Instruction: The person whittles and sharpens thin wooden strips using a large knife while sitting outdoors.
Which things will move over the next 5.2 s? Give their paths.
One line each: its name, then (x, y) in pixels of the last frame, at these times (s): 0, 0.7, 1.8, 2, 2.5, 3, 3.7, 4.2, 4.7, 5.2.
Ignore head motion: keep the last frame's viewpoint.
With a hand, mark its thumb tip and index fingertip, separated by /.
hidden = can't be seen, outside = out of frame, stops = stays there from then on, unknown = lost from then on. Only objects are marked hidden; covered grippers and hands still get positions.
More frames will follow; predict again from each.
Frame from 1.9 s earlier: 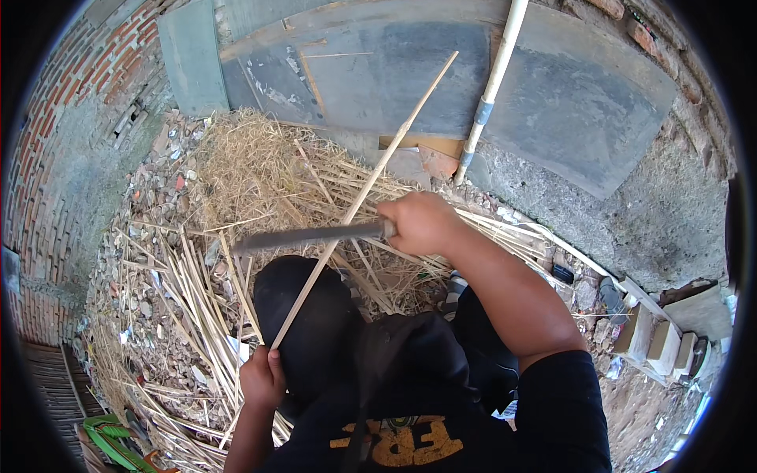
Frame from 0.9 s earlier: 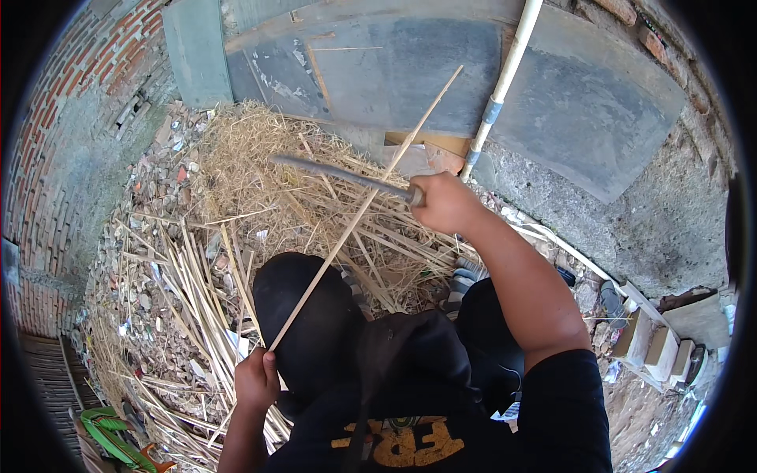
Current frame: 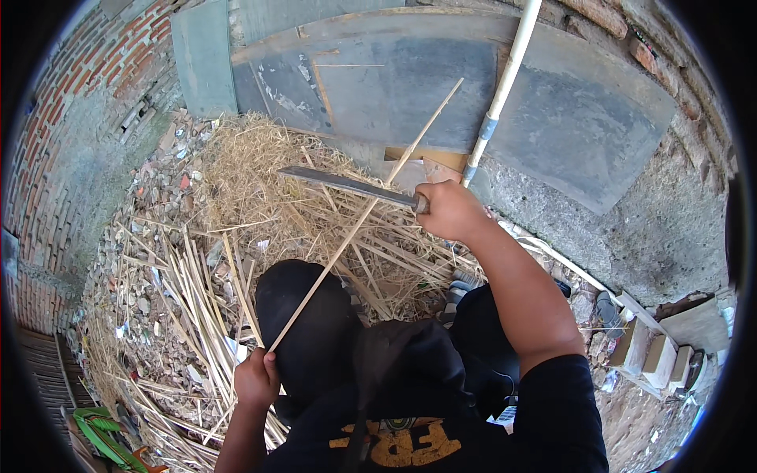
large machete knife: (358, 187) (377, 146) (351, 224) (373, 171) (355, 183) (349, 222) (363, 182) (351, 215) (354, 213) (384, 167)
left hand: (271, 351)/(267, 360) (270, 350)/(266, 361) (261, 366)/(258, 375) (264, 363)/(261, 372) stops
right hand: (424, 212)/(423, 203) (436, 195)/(435, 185) (424, 227)/(421, 215) (431, 211)/(429, 200) (421, 214)/(420, 200) (429, 229)/(424, 214) (432, 211)/(430, 200) (426, 220)/(422, 210) (425, 225)/(425, 215) (432, 203)/(430, 195)

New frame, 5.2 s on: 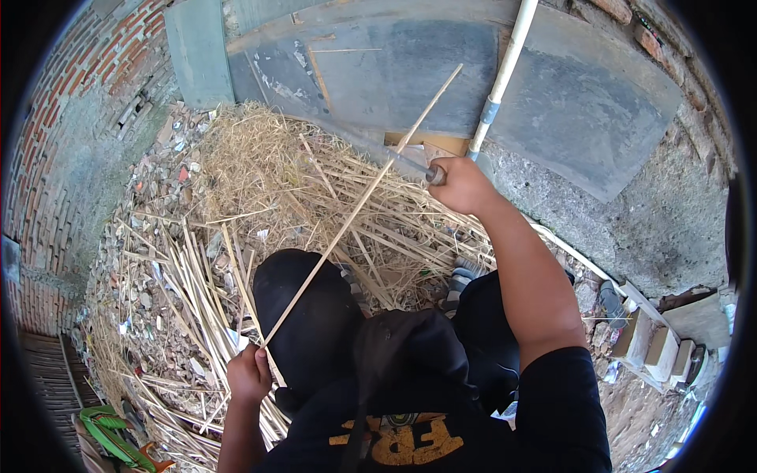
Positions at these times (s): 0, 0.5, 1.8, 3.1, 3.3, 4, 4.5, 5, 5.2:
large machete knife: (384, 151) (397, 125) (334, 213) (380, 139) (382, 139) (397, 144) (390, 169) (402, 202) (400, 203)
thin bamboo strip: (350, 220) (358, 221) (348, 218) (350, 210) (279, 201) (216, 337) hidden hidden hidden
left hand: (261, 350)/(259, 362) (258, 349)/(255, 360) (268, 349)/(266, 359) (265, 348)/(263, 357) (241, 352)/(244, 359) (240, 386)/(247, 394) (291, 359)/(283, 354) (305, 308)/(304, 300) (319, 281)/(321, 272)
right hand: (434, 189)/(433, 180) (442, 178)/(441, 167) (410, 225)/(407, 212) (445, 179)/(440, 163) (446, 175)/(443, 155) (440, 185)/(451, 174) (439, 200)/(442, 180) (447, 224)/(448, 203) (446, 229)/(450, 211)

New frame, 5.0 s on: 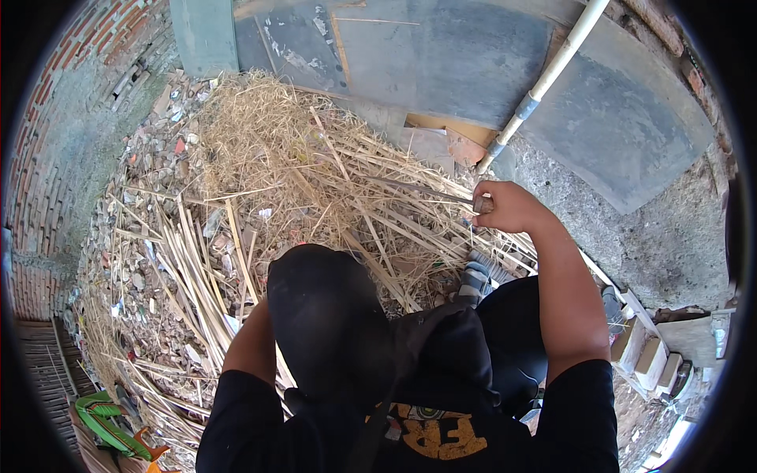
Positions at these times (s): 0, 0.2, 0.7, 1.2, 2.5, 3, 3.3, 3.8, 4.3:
large machete knife: (431, 192) (429, 193) (415, 194) (425, 198) (420, 191) (418, 187) (412, 188) stops
thin bamboo strip: hidden hidden (343, 243) (353, 244) (280, 157) (222, 151) (215, 242) (194, 283) (140, 289)
left hand: (309, 293)/(308, 283) (326, 265)/(328, 255) (340, 255)/(343, 245) (355, 241)/(356, 242) (256, 114)/(254, 100) (210, 217)/(198, 202) (213, 295)/(207, 289) (181, 297)/(164, 279) (124, 317)/(94, 275)
right hand: (477, 221)/(479, 198) (478, 227)/(482, 207) (464, 222)/(467, 202) (473, 227)/(476, 208) (472, 223)/(472, 200) (470, 219)/(471, 197) (463, 219)/(465, 193) stops

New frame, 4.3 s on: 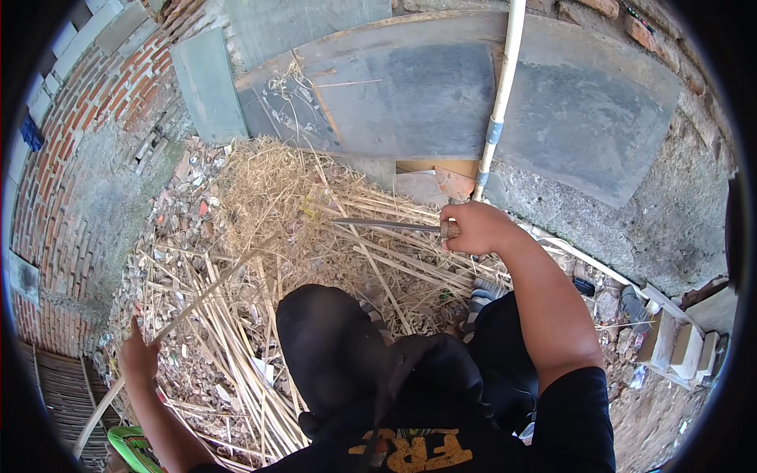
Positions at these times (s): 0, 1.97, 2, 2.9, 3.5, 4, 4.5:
large machete knife: (395, 225) (436, 134) (437, 125) (362, 205) (351, 244) (344, 262) (343, 253)
thin bamboo strip: (172, 326) (266, 233) (273, 232) (358, 254) (373, 260) (367, 243) (362, 246)
left hand: (156, 348)/(131, 312) (262, 370)/(270, 379) (272, 372)/(279, 381) (298, 373)/(294, 383) (304, 377)/(293, 381) (299, 371)/(293, 381) (297, 369)/(293, 379)
right hand: (446, 247)/(446, 221) (462, 193)/(471, 183) (462, 190)/(473, 181) (442, 219)/(435, 185) (430, 239)/(411, 202) (424, 252)/(410, 219) (419, 260)/(414, 246)

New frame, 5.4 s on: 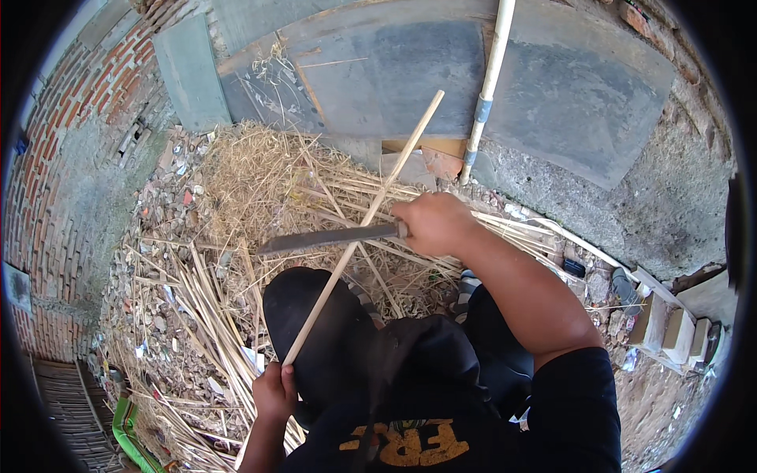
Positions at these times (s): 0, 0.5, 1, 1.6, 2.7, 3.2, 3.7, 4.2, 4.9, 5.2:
large machete knife: (338, 235) (373, 182) (403, 152) (374, 183) (377, 170) (406, 139) (394, 147) (366, 199) (365, 191) (363, 205)
right hand: (417, 229)/(412, 218) (440, 205)/(434, 195) (452, 197)/(450, 188) (442, 209)/(435, 198) (438, 201)/(432, 192) (452, 188)/(451, 179) (445, 196)/(441, 177) (438, 217)/(434, 206) (436, 216)/(429, 206) (434, 222)/(428, 213)

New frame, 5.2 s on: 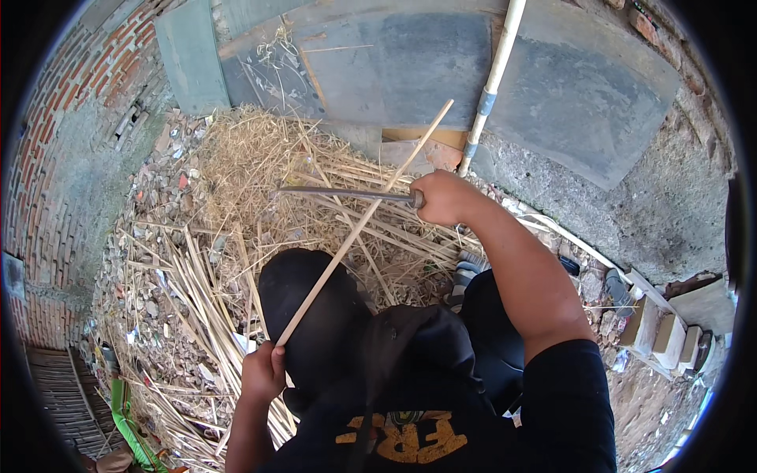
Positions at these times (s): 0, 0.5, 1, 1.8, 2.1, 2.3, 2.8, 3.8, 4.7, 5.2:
large machete knife: (354, 193) (352, 173) (352, 186) (369, 158) (398, 131) (376, 149) (369, 173) (388, 161) (393, 146) (405, 137)
right hand: (425, 211)/(419, 202) (425, 202)/(419, 191) (427, 207)/(422, 199) (437, 189)/(429, 175) (446, 174)/(445, 164) (443, 182)/(439, 170) (444, 187)/(441, 173) (451, 196)/(443, 188) (459, 181)/(454, 172) (463, 175)/(458, 161)

